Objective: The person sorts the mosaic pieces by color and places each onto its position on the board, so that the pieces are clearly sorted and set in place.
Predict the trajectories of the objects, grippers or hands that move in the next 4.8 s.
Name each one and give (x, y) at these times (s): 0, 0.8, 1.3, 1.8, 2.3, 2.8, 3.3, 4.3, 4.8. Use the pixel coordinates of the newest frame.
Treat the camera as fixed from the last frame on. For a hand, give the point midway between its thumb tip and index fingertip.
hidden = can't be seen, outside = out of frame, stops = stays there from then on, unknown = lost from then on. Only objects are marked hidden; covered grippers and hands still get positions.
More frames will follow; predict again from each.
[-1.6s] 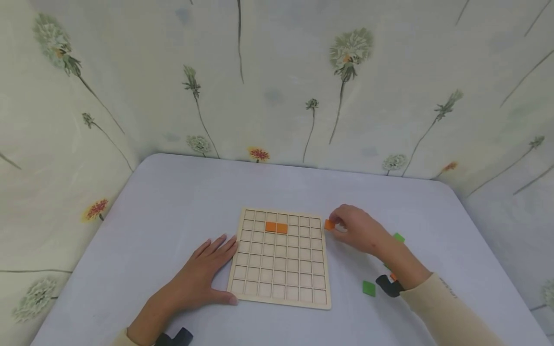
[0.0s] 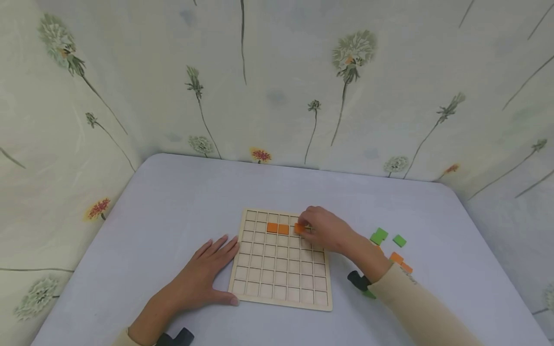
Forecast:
right hand: (310, 229) (308, 229) (307, 229) (309, 228) (311, 229) (312, 231) (320, 230) (347, 236) (359, 241)

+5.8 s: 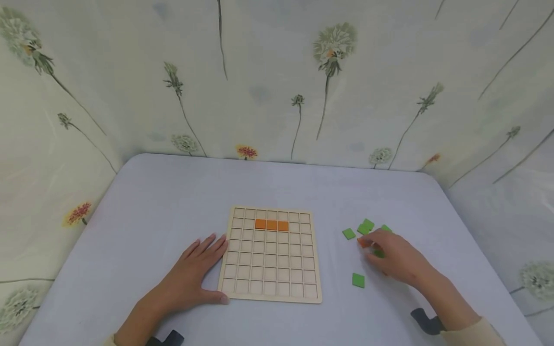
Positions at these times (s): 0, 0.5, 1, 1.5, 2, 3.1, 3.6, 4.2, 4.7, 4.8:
right hand: (370, 247) (376, 247) (380, 249) (384, 249) (383, 254) (385, 254) (381, 253) (372, 244) stops

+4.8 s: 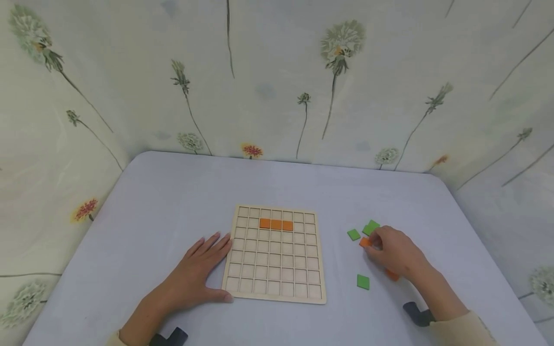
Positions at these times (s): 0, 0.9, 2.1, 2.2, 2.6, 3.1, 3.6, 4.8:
orange square mosaic tile: (365, 242) (362, 243) (321, 227) (317, 226) (304, 226) (299, 225) stops
right hand: (376, 245) (373, 243) (331, 226) (326, 226) (313, 224) (309, 224) (309, 225) (316, 226)

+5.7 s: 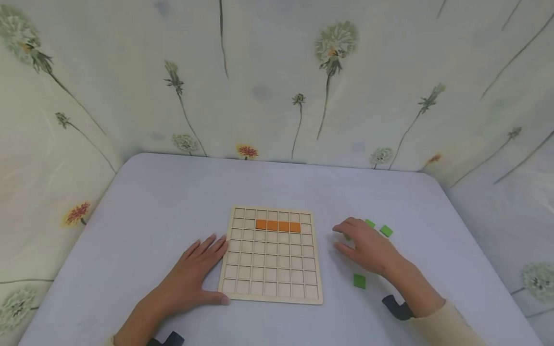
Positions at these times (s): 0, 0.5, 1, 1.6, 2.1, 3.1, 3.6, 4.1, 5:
orange square mosaic tile: hidden hidden (394, 264) (394, 265) (394, 264) (394, 262) (395, 258) (390, 253) (365, 250)
right hand: (343, 235) (365, 244) (384, 255) (397, 268) (402, 268) (405, 266) (404, 261) (398, 256) (374, 252)

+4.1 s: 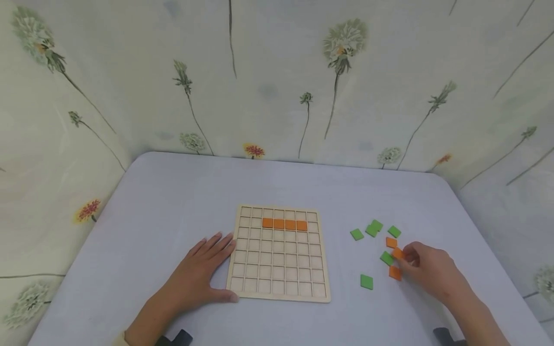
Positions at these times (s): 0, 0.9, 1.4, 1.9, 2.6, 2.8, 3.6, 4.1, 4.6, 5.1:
orange square mosaic tile: (398, 254) (372, 250) (354, 243) (335, 235) (312, 231) (308, 233) (302, 234) stops
right hand: (406, 257) (382, 253) (364, 246) (347, 237) (324, 232) (319, 232) (316, 234) (315, 234) (316, 234) (322, 235)

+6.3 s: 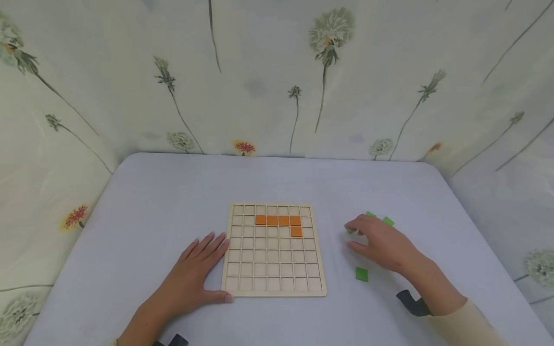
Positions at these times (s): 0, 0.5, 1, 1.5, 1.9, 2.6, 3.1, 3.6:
orange square mosaic tile: hidden hidden (390, 263) (390, 263) (390, 263) (390, 263) (387, 255) (380, 250)
right hand: (356, 235) (375, 246) (390, 261) (394, 263) (397, 264) (397, 263) (395, 257) (388, 253)

